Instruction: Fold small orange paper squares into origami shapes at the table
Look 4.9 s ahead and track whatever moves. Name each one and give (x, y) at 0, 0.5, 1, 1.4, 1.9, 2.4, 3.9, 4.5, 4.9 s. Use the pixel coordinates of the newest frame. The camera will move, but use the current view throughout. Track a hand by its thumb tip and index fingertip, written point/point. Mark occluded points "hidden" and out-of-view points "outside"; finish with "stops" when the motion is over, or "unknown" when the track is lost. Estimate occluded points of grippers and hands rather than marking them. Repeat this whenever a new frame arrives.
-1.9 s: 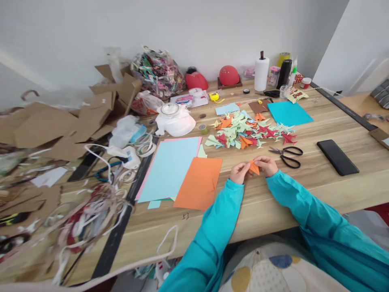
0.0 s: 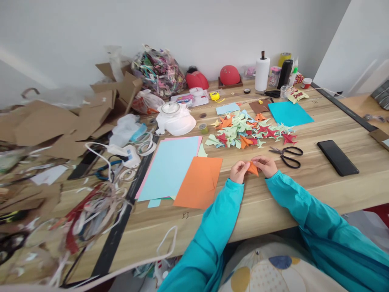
left hand: (250, 163)/(247, 169) (250, 165)/(249, 162) stops

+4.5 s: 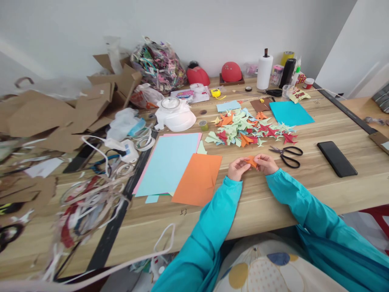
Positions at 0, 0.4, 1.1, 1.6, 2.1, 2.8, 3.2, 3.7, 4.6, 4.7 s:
right hand: (255, 160)/(256, 161) (254, 160)/(255, 161) (252, 163)/(254, 163) (252, 164)/(252, 163) (251, 167)/(248, 155) (252, 167)/(248, 154) (252, 165)/(253, 160) stops

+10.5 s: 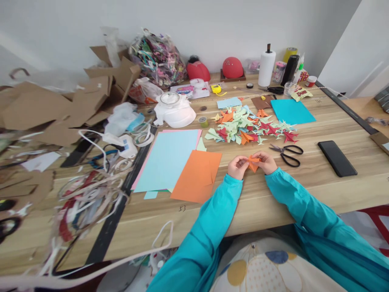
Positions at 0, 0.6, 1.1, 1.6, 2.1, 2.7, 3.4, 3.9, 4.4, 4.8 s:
right hand: (252, 163)/(253, 158) (252, 164)/(252, 161) (250, 166)/(251, 164) (249, 168)/(250, 165) (248, 169)/(249, 167) (247, 170)/(248, 167) (248, 169)/(250, 167) (251, 164)/(252, 161) (248, 170)/(251, 167) (247, 171)/(248, 168)

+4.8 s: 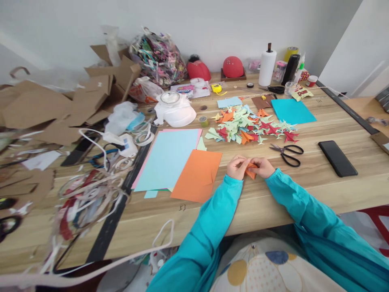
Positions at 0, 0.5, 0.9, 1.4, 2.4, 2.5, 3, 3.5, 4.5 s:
small folded orange origami paper: (250, 170) (254, 164) (252, 164) (249, 160) (249, 162) (250, 162) (249, 164) (248, 166) (248, 169)
right hand: (248, 170)/(249, 168) (251, 162)/(251, 161) (252, 157)/(253, 160) (254, 157)/(252, 156) (251, 161)/(251, 157) (251, 161)/(251, 157) (252, 161)/(251, 156) (250, 165)/(250, 159) (249, 167)/(250, 164)

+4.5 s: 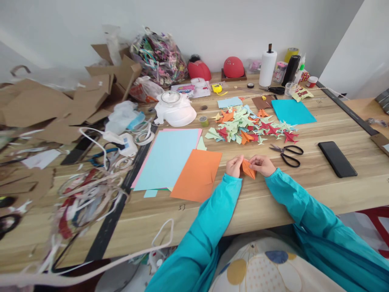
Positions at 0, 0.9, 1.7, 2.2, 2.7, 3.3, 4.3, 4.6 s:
small folded orange origami paper: (248, 169) (248, 170) (248, 160) (250, 163) (249, 162) (250, 165) (249, 159) (251, 159)
left hand: (244, 155)/(248, 161) (247, 157)/(248, 164) (250, 161)/(246, 154) (249, 161)/(248, 159) (251, 161)/(249, 156) (250, 160)/(246, 155) (255, 164)/(247, 155) (255, 164)/(247, 156)
right hand: (248, 167)/(250, 164) (248, 168)/(251, 163) (252, 160)/(253, 157) (253, 160)/(253, 158) (254, 157)/(253, 154) (250, 161)/(253, 164) (252, 158)/(254, 162) (251, 159)/(256, 163)

